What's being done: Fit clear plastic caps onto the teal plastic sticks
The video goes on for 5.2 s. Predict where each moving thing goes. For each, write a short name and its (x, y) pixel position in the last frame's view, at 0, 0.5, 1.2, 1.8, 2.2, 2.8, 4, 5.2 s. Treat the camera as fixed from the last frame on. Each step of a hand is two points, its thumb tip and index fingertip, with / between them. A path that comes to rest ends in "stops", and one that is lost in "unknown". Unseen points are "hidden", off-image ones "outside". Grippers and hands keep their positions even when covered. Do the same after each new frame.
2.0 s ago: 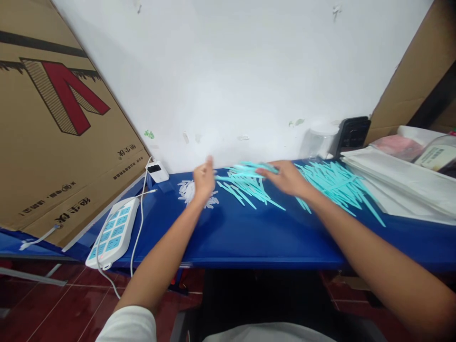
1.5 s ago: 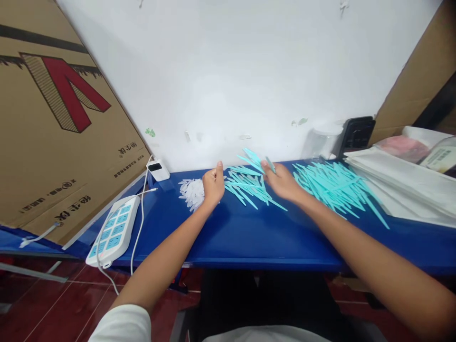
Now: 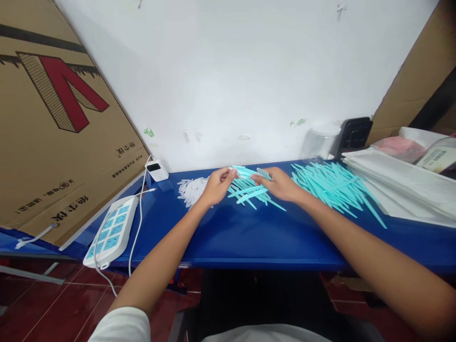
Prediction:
bunch of teal plastic sticks: (249, 177) (248, 178) (269, 161) (235, 179) (225, 178) (243, 183) (318, 169) hidden
left hand: (237, 170)/(238, 179) (241, 173)/(236, 187) (206, 172)/(195, 179) (250, 174)/(260, 174) (227, 162)/(238, 178) (262, 205)/(255, 196) (255, 189)/(252, 178) (210, 178)/(207, 180)
right hand: (252, 177)/(259, 187) (248, 180)/(256, 190) (269, 160)/(273, 171) (243, 179)/(241, 189) (254, 171)/(246, 183) (240, 188)/(259, 194) (309, 173)/(323, 174) unknown

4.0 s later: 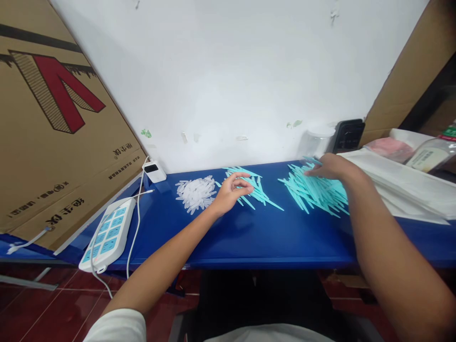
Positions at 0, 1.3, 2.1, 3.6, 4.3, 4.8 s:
left hand: (254, 189)/(251, 178) (209, 179)/(206, 181) (235, 181)/(233, 180) (233, 172)/(222, 191) (237, 174)/(230, 191) (239, 173)/(231, 189)

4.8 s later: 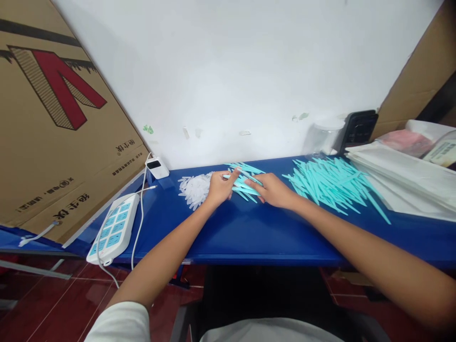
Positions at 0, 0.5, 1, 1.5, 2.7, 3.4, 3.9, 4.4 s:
bunch of teal plastic sticks: (244, 182) (246, 181) (245, 181) (244, 182) (249, 174) (329, 166) hidden hidden
left hand: (241, 169)/(233, 186) (240, 170)/(233, 187) (236, 166)/(232, 185) (237, 166)/(232, 183) (234, 163)/(229, 182) (206, 175)/(200, 177) (239, 173)/(239, 178) (249, 176)/(249, 200)
right hand: (245, 182)/(259, 197) (247, 179)/(262, 189) (245, 183)/(262, 197) (245, 184)/(262, 194) (253, 172)/(264, 181) (328, 165)/(340, 172) unknown

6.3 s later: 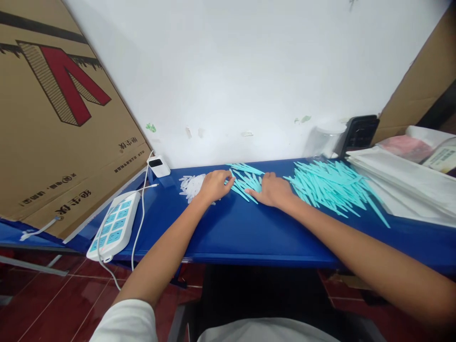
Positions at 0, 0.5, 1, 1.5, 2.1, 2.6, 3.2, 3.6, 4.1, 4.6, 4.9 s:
bunch of teal plastic sticks: (249, 185) (256, 174) (250, 175) (249, 179) (248, 179) (247, 178) (247, 174) (271, 152) (250, 165) (287, 150) (281, 148)
left hand: (234, 178)/(231, 182) (237, 176)/(234, 178) (234, 166)/(232, 176) (239, 169)/(237, 184) (240, 170)/(230, 186) (239, 169)/(230, 185) (226, 160)/(220, 175) (208, 155)/(206, 174) (234, 167)/(231, 184) (204, 169)/(199, 175) (214, 169)/(208, 171)
right hand: (247, 186)/(266, 180) (264, 179)/(270, 184) (256, 178)/(264, 189) (253, 181)/(263, 194) (252, 178)/(263, 192) (250, 179)/(262, 190) (256, 174)/(263, 185) (277, 151)/(274, 169) (255, 168)/(256, 175) (290, 151)/(295, 157) (285, 152)/(288, 157)

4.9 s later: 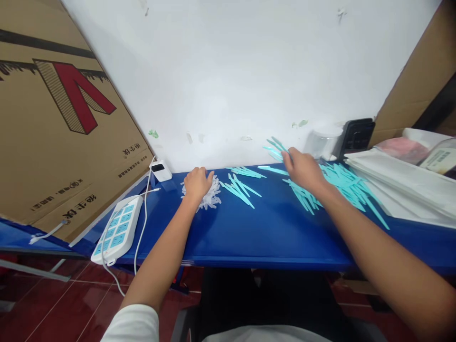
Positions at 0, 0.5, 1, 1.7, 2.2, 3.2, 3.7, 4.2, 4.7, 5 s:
bunch of teal plastic sticks: (279, 152) (251, 176) (261, 171) (249, 191) (267, 164) (276, 159) (276, 159) (299, 161) (318, 163) hidden
left hand: (214, 173)/(208, 175) (249, 178)/(247, 189) (209, 155)/(213, 163) (243, 182)/(240, 186) (204, 156)/(205, 165) (229, 174)/(225, 179) (225, 171)/(225, 176) (216, 165)/(215, 179) (208, 181)/(204, 183) (212, 179)/(207, 180)
right hand: (283, 155)/(286, 161) (253, 178)/(258, 181) (263, 172)/(272, 179) (254, 194)/(269, 198) (269, 164)/(276, 174) (273, 156)/(274, 169) (271, 159)/(274, 171) unknown

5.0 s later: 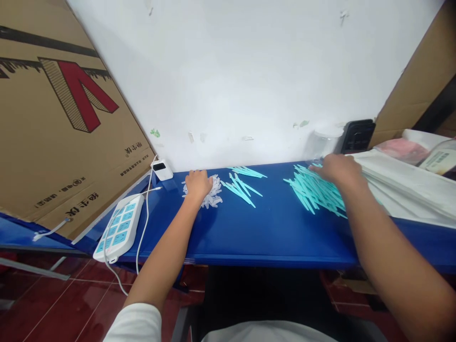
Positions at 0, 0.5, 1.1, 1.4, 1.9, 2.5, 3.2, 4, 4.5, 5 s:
bunch of teal plastic sticks: (242, 189) (243, 187) (251, 185) (251, 174) (247, 178) (247, 176) (249, 181) (246, 182) (250, 191) (262, 172)
teal plastic stick: hidden hidden hidden hidden hidden hidden hidden (246, 196) (253, 208) (215, 174)
left hand: (213, 178)/(208, 179) (239, 191)/(239, 192) (235, 181)/(237, 177) (232, 170)/(234, 177) (227, 163)/(229, 178) (227, 163)/(230, 178) (238, 171)/(229, 184) (233, 167)/(222, 182) (244, 174)/(230, 187) (198, 153)/(198, 171)
right hand: (309, 167)/(322, 165) (242, 189)/(252, 182) (269, 185)/(263, 185) (265, 176)/(269, 183) (260, 180)/(265, 186) (260, 175)/(264, 183) (255, 182)/(264, 188) (253, 179)/(255, 190) (246, 195)/(254, 202) (265, 176)/(272, 185)

